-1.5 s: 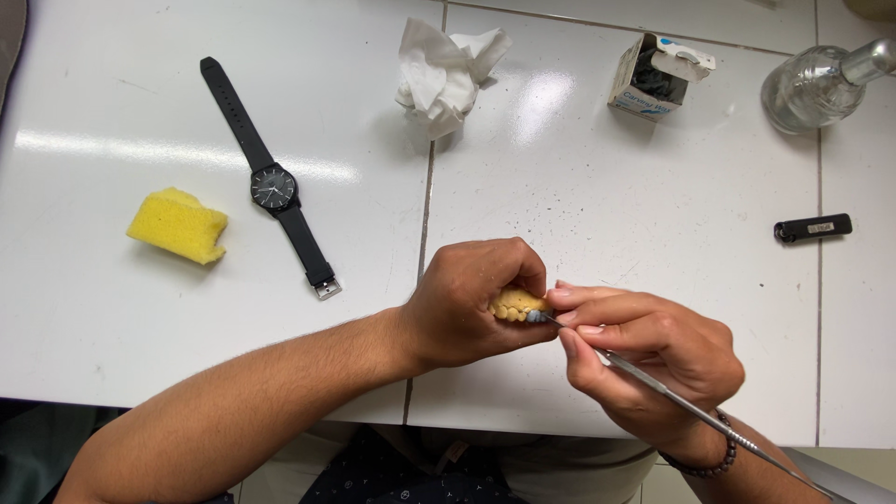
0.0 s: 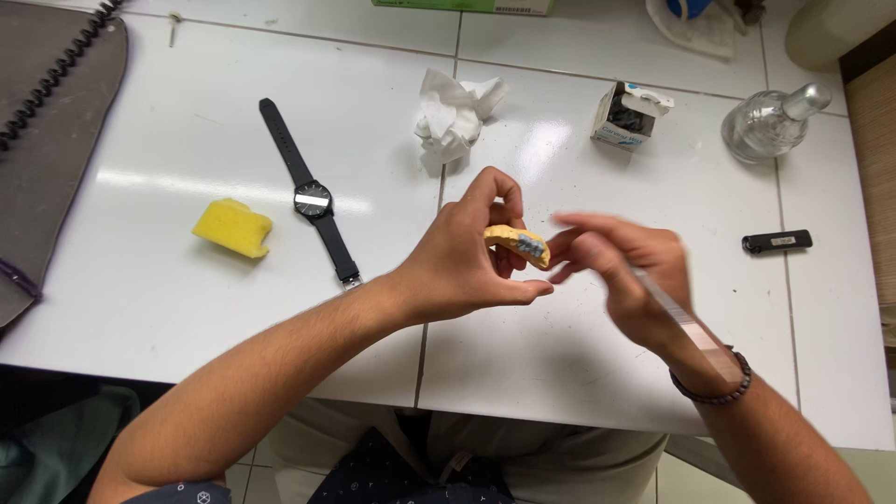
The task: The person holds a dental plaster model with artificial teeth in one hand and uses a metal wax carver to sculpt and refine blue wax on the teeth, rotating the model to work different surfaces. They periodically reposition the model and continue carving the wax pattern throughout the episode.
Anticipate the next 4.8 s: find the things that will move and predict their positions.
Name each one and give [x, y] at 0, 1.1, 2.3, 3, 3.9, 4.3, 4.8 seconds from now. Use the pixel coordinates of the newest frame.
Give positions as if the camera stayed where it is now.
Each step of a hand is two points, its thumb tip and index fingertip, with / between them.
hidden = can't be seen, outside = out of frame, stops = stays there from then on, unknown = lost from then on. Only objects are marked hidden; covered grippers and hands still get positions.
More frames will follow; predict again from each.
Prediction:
yellow dental model with blue wax: [519, 244] [514, 270] [532, 249] [531, 231] [507, 251] [524, 234] [520, 234]
metal wax carver: [675, 315] [587, 351] [601, 323] [599, 296] [599, 338] [631, 312] [610, 327]
left hand: [548, 293]/[514, 217] [507, 297]/[554, 252] [522, 261]/[537, 247] [524, 262]/[531, 237] [537, 275]/[513, 231] [519, 243]/[533, 209] [513, 234]/[528, 215]
right hand: [581, 235]/[556, 218] [518, 290]/[530, 284] [531, 277]/[556, 247] [539, 257]/[557, 223] [521, 290]/[518, 238] [551, 253]/[553, 211] [538, 269]/[542, 198]

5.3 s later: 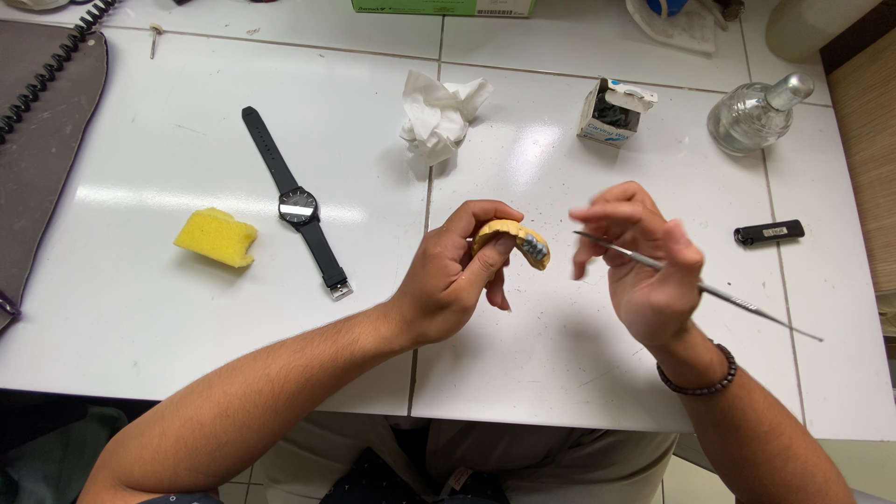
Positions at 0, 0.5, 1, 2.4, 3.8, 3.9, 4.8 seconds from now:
yellow dental model with blue wax: [515, 238] [503, 248] [508, 265] [511, 276] stops
metal wax carver: [697, 286] [642, 274] [656, 280] [658, 310] [664, 309] stops
left hand: [504, 244]/[519, 221] [543, 294]/[513, 237] [537, 307]/[516, 255] [532, 318]/[512, 267] [543, 313]/[515, 264] [552, 314]/[517, 268] [558, 310]/[529, 275]
right hand: [675, 223]/[586, 226] [565, 262]/[556, 240] [569, 266]/[575, 257] [555, 287]/[572, 295] [566, 280]/[578, 287] [568, 276]/[580, 283] [573, 277]/[585, 281]

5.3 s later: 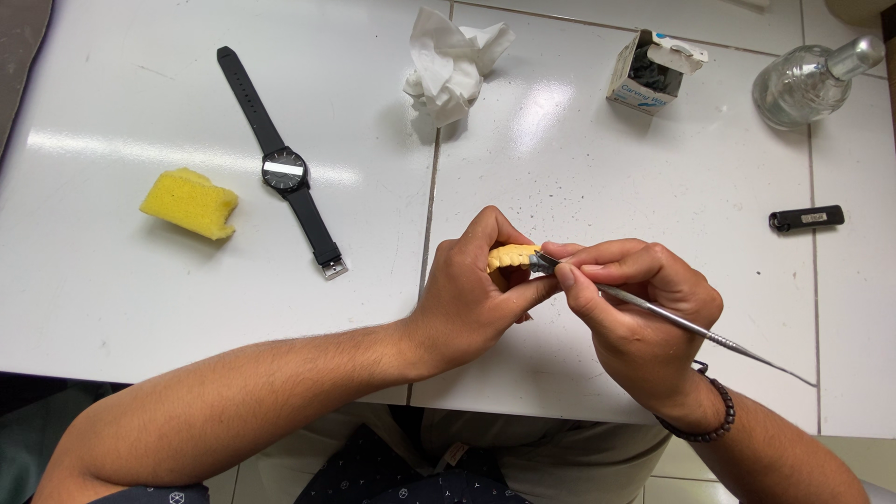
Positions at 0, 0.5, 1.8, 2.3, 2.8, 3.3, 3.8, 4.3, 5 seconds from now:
metal wax carver: [675, 319] [668, 319] [685, 327] [681, 327] [685, 320] [685, 323] [681, 329] [678, 323] [734, 235]
left hand: [559, 279]/[522, 255] [555, 276]/[520, 254] [557, 305]/[522, 268] [557, 309]/[521, 272] [552, 309]/[521, 272] [550, 311]/[522, 275] [551, 310]/[517, 274] [553, 308]/[518, 269] [551, 281]/[520, 240]
right hand: [569, 265]/[589, 278] [567, 268]/[583, 281] [579, 282]/[598, 290] [574, 284]/[591, 289] [574, 281]/[594, 292] [574, 281]/[592, 291] [571, 282]/[590, 287] [569, 282]/[590, 293] [690, 211]/[612, 207]

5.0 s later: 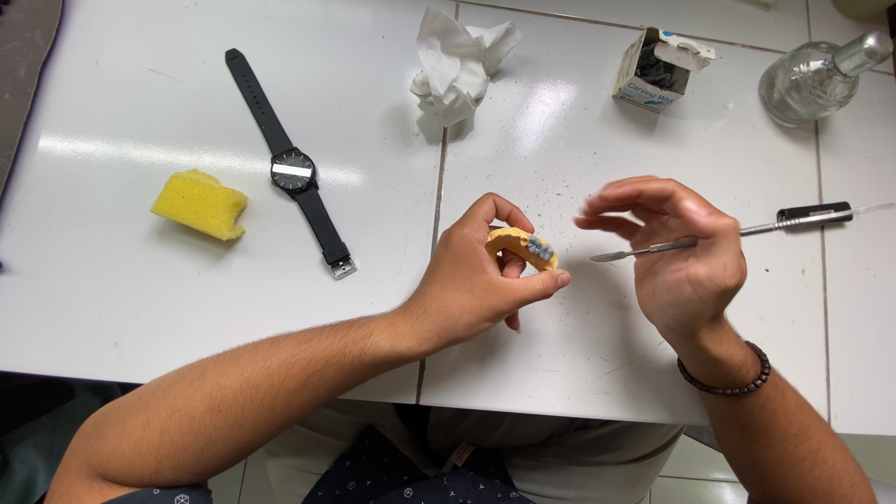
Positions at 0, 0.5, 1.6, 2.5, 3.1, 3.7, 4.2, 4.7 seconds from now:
yellow dental model with blue wax: [522, 245] [525, 247] [524, 266] stops
metal wax carver: [742, 232] [689, 245] [680, 261] [683, 283] [685, 283] [678, 288] [684, 292] [685, 295]
left hand: [558, 280]/[526, 240] [558, 291]/[528, 242] [536, 310]/[524, 245] [521, 311]/[531, 243] [518, 310]/[531, 243] [516, 311]/[527, 243] [528, 305]/[529, 235] [531, 303]/[530, 233]
right hand: [697, 209]/[618, 205] [614, 206]/[605, 182] [584, 269]/[586, 255] [569, 280]/[583, 284] [569, 277]/[585, 284] [565, 285]/[581, 289] [568, 278]/[582, 283] [568, 275]/[585, 280]

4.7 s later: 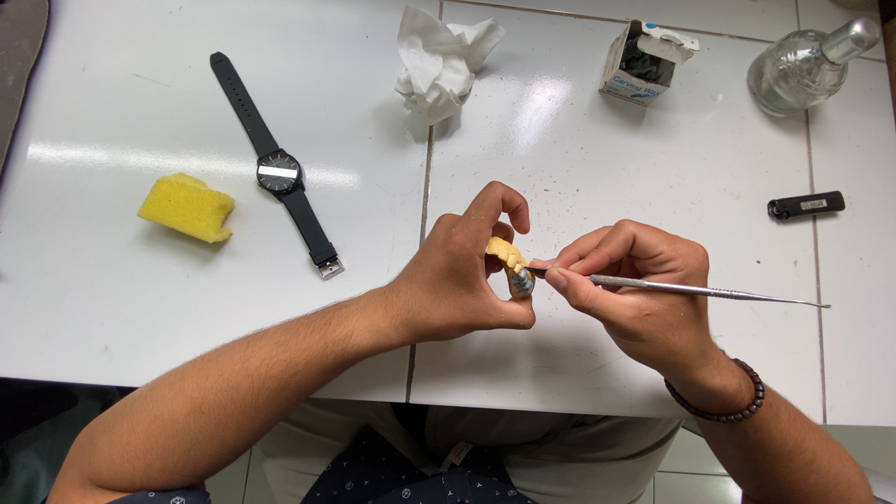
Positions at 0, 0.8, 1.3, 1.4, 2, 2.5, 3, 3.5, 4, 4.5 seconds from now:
metal wax carver: [676, 288] [732, 238] [702, 230] [675, 239] [678, 278] [674, 281] [673, 282] [727, 237] [655, 336] [666, 330]
left hand: [523, 299]/[520, 230] [554, 290]/[519, 236] [551, 300]/[518, 243] [545, 295]/[517, 245] [539, 289]/[516, 251] [531, 292]/[513, 254] [531, 293]/[512, 258] [543, 279]/[508, 236] [543, 289]/[518, 235] [545, 290]/[516, 236]
right hand: [560, 271]/[577, 275] [627, 208]/[602, 197] [640, 185]/[599, 231] [589, 237]/[580, 225] [566, 262]/[580, 268] [558, 269]/[571, 276] [559, 269]/[572, 275] [638, 214]/[607, 203] [567, 244]/[530, 231] [582, 230]/[554, 222]

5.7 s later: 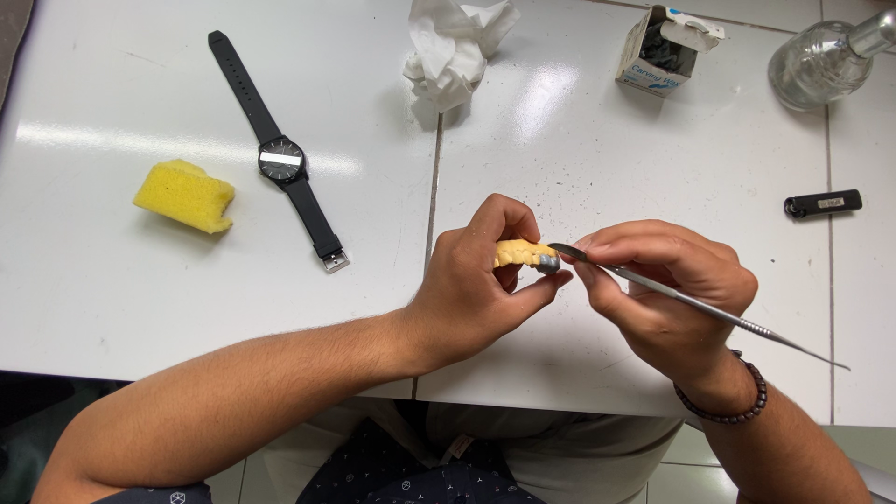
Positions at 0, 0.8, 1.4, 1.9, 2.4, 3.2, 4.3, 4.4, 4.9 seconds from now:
metal wax carver: [697, 304] [698, 294] [697, 292] [695, 291] [695, 291] [696, 293] [741, 246] [745, 241] [712, 256]
left hand: [563, 280]/[530, 239] [536, 279]/[526, 246] [535, 281]/[528, 245] [534, 278]/[527, 245] [532, 280]/[528, 247] [534, 280]/[528, 247] [545, 286]/[517, 244] [549, 284]/[516, 238] [557, 276]/[531, 244]
right hand: [582, 261]/[596, 245] [572, 268]/[587, 278] [570, 268]/[584, 281] [567, 270]/[581, 282] [570, 269]/[582, 282] [569, 268]/[582, 281] [648, 218]/[620, 203] [658, 212]/[612, 196] [635, 211]/[610, 222]

